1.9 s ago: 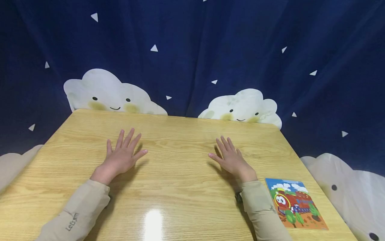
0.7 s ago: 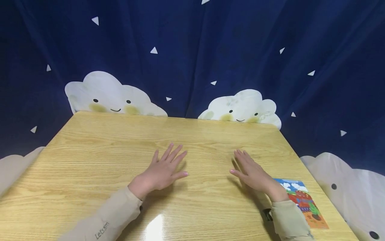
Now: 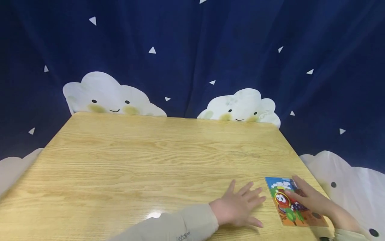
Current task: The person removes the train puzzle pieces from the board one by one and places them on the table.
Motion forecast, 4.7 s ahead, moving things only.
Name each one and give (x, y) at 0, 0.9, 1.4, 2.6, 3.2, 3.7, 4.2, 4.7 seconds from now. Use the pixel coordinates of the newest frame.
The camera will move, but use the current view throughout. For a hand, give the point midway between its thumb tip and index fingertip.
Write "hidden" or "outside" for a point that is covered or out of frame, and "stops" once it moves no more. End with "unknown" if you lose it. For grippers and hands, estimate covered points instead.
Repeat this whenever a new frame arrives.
train puzzle board: (294, 202) (295, 201) (292, 201) (254, 185) (234, 177) (214, 173) (197, 169) (190, 166)
corner puzzle piece with cloud and red train roof: hidden (300, 186) (298, 186) (262, 173) (242, 165) (224, 161) (208, 156) (201, 154)
edge puzzle piece with cloud and blue sky: (285, 184) (286, 185) (284, 184) (249, 171) (230, 164) (211, 159) (195, 155) (189, 152)
corner puzzle piece with sky and train chimney: (274, 184) (274, 185) (272, 184) (237, 170) (217, 164) (199, 160) (182, 156) (176, 153)
puzzle piece with red carriage and blue windows: hidden (308, 201) (305, 200) (266, 185) (245, 176) (226, 171) (208, 167) (201, 164)
center puzzle piece with red train body: (292, 202) (294, 200) (291, 199) (253, 185) (233, 176) (214, 171) (196, 167) (189, 164)
puzzle piece with train face: (281, 199) (281, 199) (279, 198) (241, 184) (221, 176) (201, 171) (183, 167) (177, 164)
left hand: (268, 211) (289, 231) (286, 230) (241, 214) (219, 204) (198, 197) (179, 192) (171, 188)

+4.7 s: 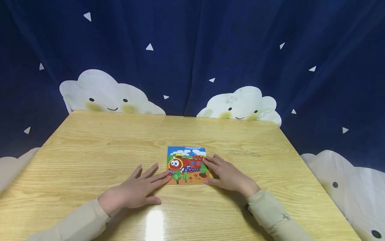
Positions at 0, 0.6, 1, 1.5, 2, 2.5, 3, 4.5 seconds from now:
corner puzzle piece with cloud and red train roof: (200, 153) (199, 153) (199, 153) (199, 152) (199, 152) (198, 152) (220, 150) (256, 155)
left hand: (169, 188) (170, 187) (185, 175) unknown
right hand: (206, 170) (206, 169) (205, 159) (203, 152) (202, 149) (199, 151) (221, 147) (246, 149)

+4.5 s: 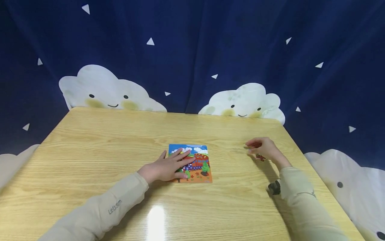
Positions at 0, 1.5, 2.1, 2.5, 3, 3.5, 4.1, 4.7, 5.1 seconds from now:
edge puzzle piece with cloud and blue sky: (188, 149) (188, 150) (189, 150) (190, 149) (211, 149) (238, 150) (244, 152) stops
right hand: (248, 148) (197, 147) (194, 148) (193, 148) (216, 147) (242, 148) (248, 150) (226, 147) (194, 147)

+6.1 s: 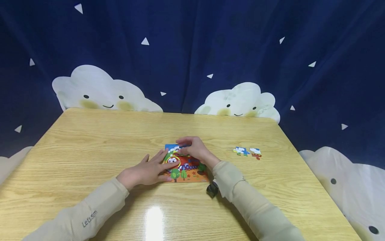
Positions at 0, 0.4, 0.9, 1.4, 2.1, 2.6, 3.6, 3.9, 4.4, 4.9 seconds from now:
corner puzzle piece with sky and train chimney: (172, 149) (173, 149) (204, 142) (224, 147) stops
puzzle piece with red carriage and blue windows: (198, 163) (198, 163) (198, 163) (198, 163) (198, 163) (198, 163) (198, 160) (198, 158) (237, 161) (260, 166)
right hand: (178, 146) (176, 148) (206, 140) (226, 145) (224, 146) (204, 155) (202, 159) (206, 156) (241, 158) (264, 164)

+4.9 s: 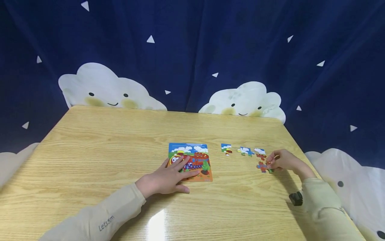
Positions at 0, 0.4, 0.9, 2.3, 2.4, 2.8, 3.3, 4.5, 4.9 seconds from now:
center puzzle piece with red train body: (190, 162) (190, 162) (190, 162) (189, 159) (189, 159) (188, 159) (196, 157) (249, 167) (251, 168)
right hand: (269, 165) (272, 168) (263, 161) (195, 150) (194, 151) (190, 155) (199, 152) (248, 165) (248, 165)

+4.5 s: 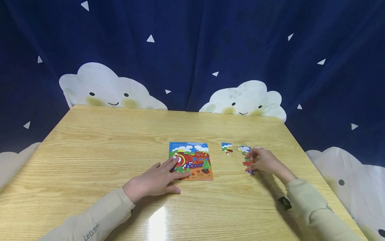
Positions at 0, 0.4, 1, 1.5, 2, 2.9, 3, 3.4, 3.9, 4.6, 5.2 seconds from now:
puzzle piece with train face: (177, 160) (177, 160) (177, 160) (177, 160) (177, 160) (177, 159) (177, 159) (193, 154) (221, 161) (231, 166) (231, 166)
right hand: (249, 164) (249, 164) (242, 159) (199, 154) (189, 152) (181, 158) (181, 159) (197, 152) (225, 158) (236, 163) (234, 162)

